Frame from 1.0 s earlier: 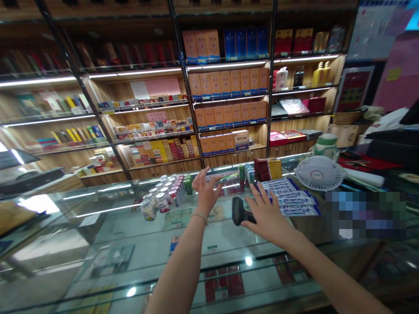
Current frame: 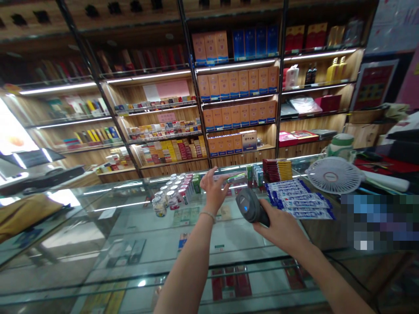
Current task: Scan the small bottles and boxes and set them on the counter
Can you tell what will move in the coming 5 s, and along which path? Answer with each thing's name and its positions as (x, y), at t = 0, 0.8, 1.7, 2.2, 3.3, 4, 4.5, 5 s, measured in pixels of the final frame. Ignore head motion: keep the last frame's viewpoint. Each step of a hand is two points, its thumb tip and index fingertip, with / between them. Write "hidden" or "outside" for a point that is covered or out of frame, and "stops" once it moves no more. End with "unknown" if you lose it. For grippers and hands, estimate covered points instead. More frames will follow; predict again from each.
black handheld barcode scanner: (255, 211) (254, 209) (251, 217) (255, 223) stops
small green gum pack: (236, 179) (235, 178) (235, 178) (235, 177) (232, 177) (228, 172) (204, 181) (192, 188)
left hand: (228, 184)/(228, 178) (228, 183)/(228, 178) (227, 184)/(227, 178) (228, 182)/(228, 177) (233, 184)/(229, 182) (226, 183)/(220, 163) (202, 189)/(202, 176) (186, 193)/(190, 185)
right hand: (258, 221)/(255, 208) (256, 218)/(255, 208) (248, 224)/(250, 210) (245, 193)/(248, 178) (236, 175)/(236, 173) (231, 167)/(232, 165) (207, 177)/(210, 176) (196, 185)/(197, 184)

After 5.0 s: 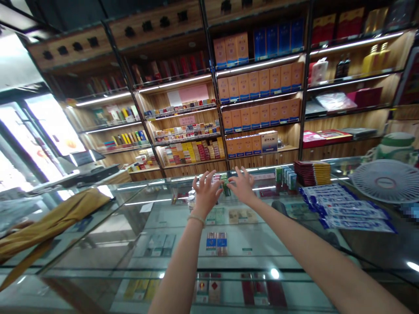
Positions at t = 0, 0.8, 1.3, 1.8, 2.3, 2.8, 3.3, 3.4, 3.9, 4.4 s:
small green gum pack: (226, 186) (226, 194) (228, 195) (227, 195) (227, 193) (226, 191) (224, 187) stops
left hand: (220, 190)/(223, 183) (219, 194)/(224, 189) (222, 194)/(224, 188) (223, 195)/(225, 189) (223, 195)/(224, 188) (222, 195)/(224, 186) (222, 193)/(223, 179) (222, 193)/(222, 177) (225, 181)/(220, 169) (249, 167)/(243, 157)
right hand: (228, 183)/(228, 183) (228, 189)/(228, 187) (233, 197)/(234, 197) (232, 201)/(231, 200) (229, 198)/(230, 197) (228, 196)/(230, 195) (229, 195)/(232, 182) (228, 194)/(233, 178) (228, 181)/(232, 164) (259, 165)/(262, 149)

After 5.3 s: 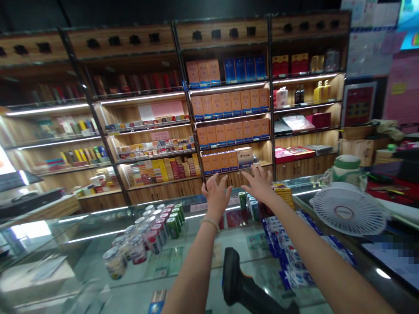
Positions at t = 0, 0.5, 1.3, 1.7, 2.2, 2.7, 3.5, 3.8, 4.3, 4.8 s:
small green gum pack: (242, 201) (242, 201) (242, 201) (238, 193) (231, 205) (231, 223) (233, 221) (234, 221) (231, 224) (231, 223)
left hand: (230, 187)/(226, 177) (236, 198)/(233, 190) (241, 204)/(240, 202) (237, 199)/(236, 196) (227, 214)/(227, 208) (225, 231)/(225, 225) (223, 230)/(221, 221) stops
right hand: (243, 185)/(243, 173) (243, 192)/(243, 185) (245, 196)/(244, 195) (243, 191)/(242, 188) (239, 205)/(238, 201) (239, 225)/(237, 216) (247, 221)/(245, 214) (246, 222)/(244, 214) (243, 238)/(240, 214) (241, 311)/(249, 263)

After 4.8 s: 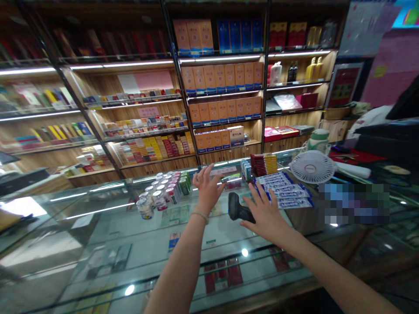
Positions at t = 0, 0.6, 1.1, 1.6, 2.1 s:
right hand: (239, 221)/(243, 199) (247, 214)/(244, 204) (249, 219)/(248, 208) (246, 211)/(244, 202) (237, 221)/(242, 207)

